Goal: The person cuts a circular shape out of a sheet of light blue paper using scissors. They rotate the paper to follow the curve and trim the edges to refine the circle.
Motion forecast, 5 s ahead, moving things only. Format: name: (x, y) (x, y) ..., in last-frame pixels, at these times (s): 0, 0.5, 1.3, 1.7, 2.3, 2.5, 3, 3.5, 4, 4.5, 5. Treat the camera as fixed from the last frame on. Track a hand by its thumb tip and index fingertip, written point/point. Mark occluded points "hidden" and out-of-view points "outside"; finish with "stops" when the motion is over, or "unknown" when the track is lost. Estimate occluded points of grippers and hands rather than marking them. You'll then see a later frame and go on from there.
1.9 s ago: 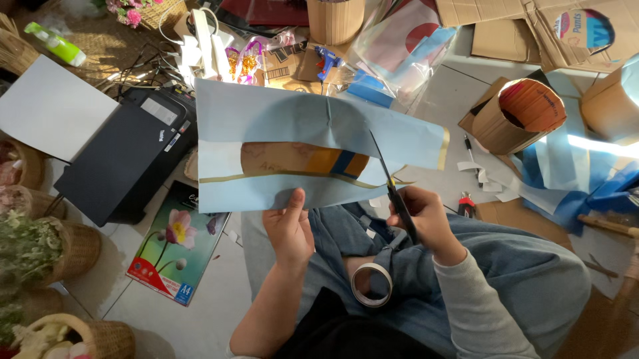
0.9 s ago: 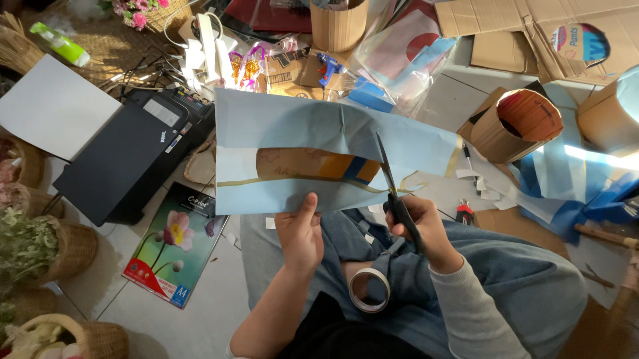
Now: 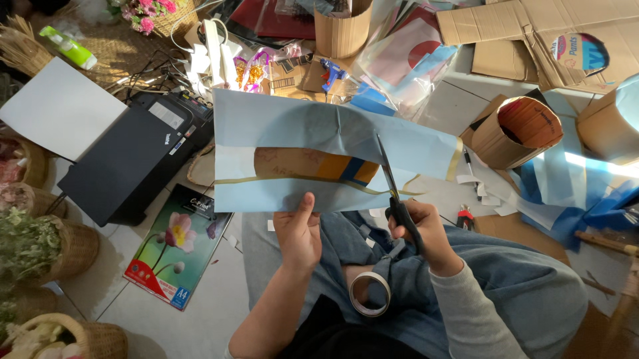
light blue paper with attached cardboard circle: (323, 154) (325, 155) (322, 157) (314, 154) (322, 157) (350, 163) (373, 179) (369, 178) (366, 173) (358, 168) (346, 163)
black-handled scissors: (392, 191) (394, 192) (394, 193) (391, 191) (493, 192) (545, 205) (548, 187) (550, 192) (551, 191) (550, 190) (557, 192)
left hand: (308, 189)/(298, 173) (307, 192)/(298, 180) (303, 192)/(296, 177) (297, 187)/(285, 170) (301, 187)/(295, 176) (323, 190)/(319, 178) (344, 199)/(340, 185) (338, 198)/(333, 183) (334, 195)/(327, 179) (327, 194)/(318, 179) (323, 193)/(315, 176)
right hand: (387, 231)/(388, 227) (390, 232)/(388, 228) (385, 230)/(390, 233) (388, 230)/(389, 235) (463, 241)/(463, 217) (458, 216)/(486, 194) (480, 193)/(505, 186) (477, 197)/(497, 189) (478, 197)/(498, 189) (479, 197)/(498, 191) (482, 197)/(503, 192)

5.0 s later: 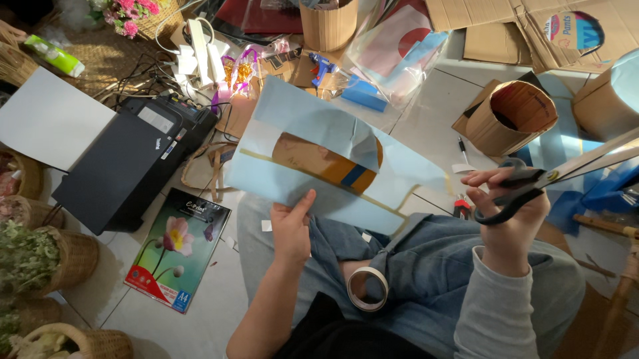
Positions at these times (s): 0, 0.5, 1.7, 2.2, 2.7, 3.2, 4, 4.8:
light blue paper with attached cardboard circle: (332, 160) (378, 198) (287, 158) (306, 163) (305, 165) (302, 164) (307, 164) (307, 168)
black-handled scissors: (544, 179) (502, 161) (371, 196) (376, 193) stops
left hand: (311, 192)/(302, 174) (345, 217)/(362, 225) (254, 193)/(228, 173) (271, 197)/(248, 175) (266, 198)/(244, 176) stops
right hand: (469, 188)/(490, 181) (437, 196)/(455, 192) (369, 238)/(366, 227) (375, 237)/(371, 227) (377, 241)/(376, 231) (378, 236)/(380, 233) stops

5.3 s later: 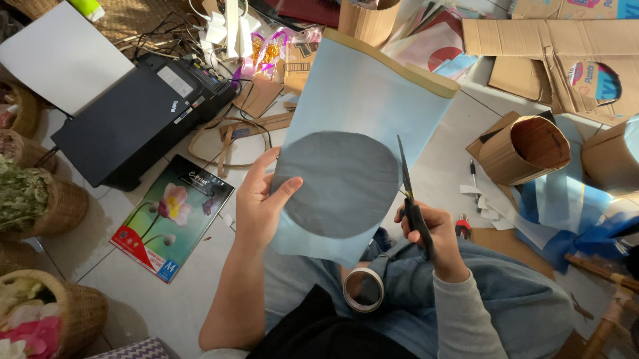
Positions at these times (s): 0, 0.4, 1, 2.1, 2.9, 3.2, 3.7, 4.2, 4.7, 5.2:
light blue paper with attached cardboard circle: (349, 158) (350, 160) (351, 161) (347, 168) (343, 164) (339, 164) (336, 166) (340, 176) stops
left hand: (300, 182)/(284, 151) (301, 184)/(286, 153) (299, 180)/(286, 149) (304, 170)/(299, 132) (303, 165)/(296, 127) (297, 166)/(296, 126) (292, 161)/(296, 122) (303, 167)/(316, 130) (305, 166)/(317, 128) (300, 164)/(314, 126)

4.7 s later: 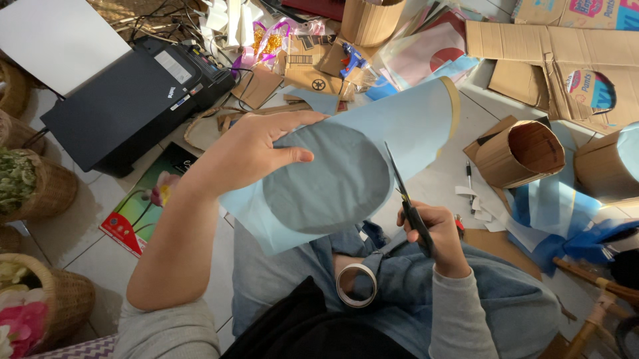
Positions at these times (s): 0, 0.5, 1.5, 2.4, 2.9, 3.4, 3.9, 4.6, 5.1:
left hand: (310, 156)/(324, 118) (305, 154)/(320, 116) (315, 148)/(329, 111) (317, 149)/(331, 112) (321, 149)/(333, 111) (319, 147)/(333, 109) (322, 156)/(340, 116) (319, 159)/(340, 123) (322, 161)/(345, 123)
right hand: (407, 241)/(409, 236) (407, 241)/(410, 237) (402, 245)/(397, 235) stops

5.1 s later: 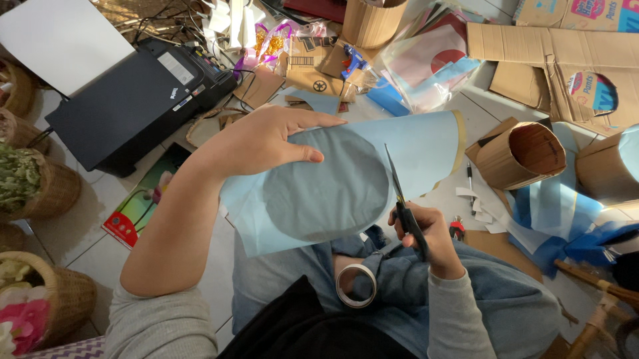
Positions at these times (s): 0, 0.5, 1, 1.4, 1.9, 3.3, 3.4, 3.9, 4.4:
light blue paper with attached cardboard circle: (344, 178) (346, 178) (343, 177) (339, 179) (340, 163) (322, 113) (333, 116) (368, 140) (361, 136)
black-handled scissors: (400, 197) (401, 198) (400, 200) (399, 201) (471, 191) (411, 198) (411, 199) (436, 191) (433, 192)
left hand: (321, 160)/(344, 123) (323, 160)/(344, 122) (322, 161)/(345, 122) (319, 161)/(341, 126) (322, 148)/(338, 112) (326, 161)/(307, 142) (334, 162)/(316, 144) (361, 185)/(349, 165) (358, 183)/(343, 161)
right hand: (402, 246)/(398, 237) (402, 244)/(402, 238) (401, 243)/(403, 238) (397, 242)/(405, 239) (428, 240)/(441, 220) (409, 255)/(395, 234) (407, 253)/(394, 233) (429, 242)/(411, 224) (424, 239)/(408, 225)

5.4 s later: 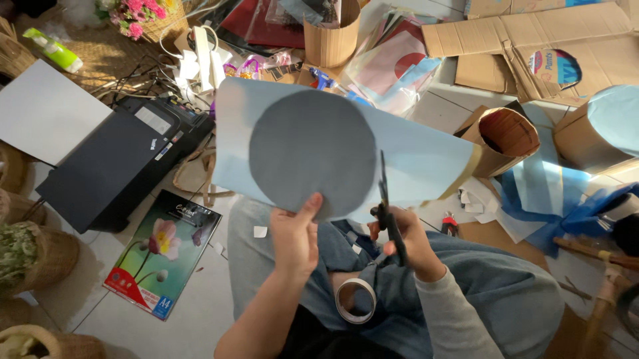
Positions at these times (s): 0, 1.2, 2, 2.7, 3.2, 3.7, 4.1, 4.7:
light blue paper with attached cardboard circle: (329, 154) (342, 163) (345, 165) (351, 164) stops
black-handled scissors: (385, 206) (402, 200) (403, 198) (410, 199) (418, 199) (413, 200) stops
left hand: (320, 191)/(308, 176) (346, 204)/(329, 191) (350, 206)/(328, 190) (350, 207)/(342, 200) (347, 204)/(332, 180) (350, 201)/(334, 185) stops
right hand: (379, 256)/(371, 234) (392, 249)/(379, 229) (393, 245)/(383, 234) (404, 243)/(390, 234) (414, 244)/(396, 238) (404, 246)/(391, 232) stops

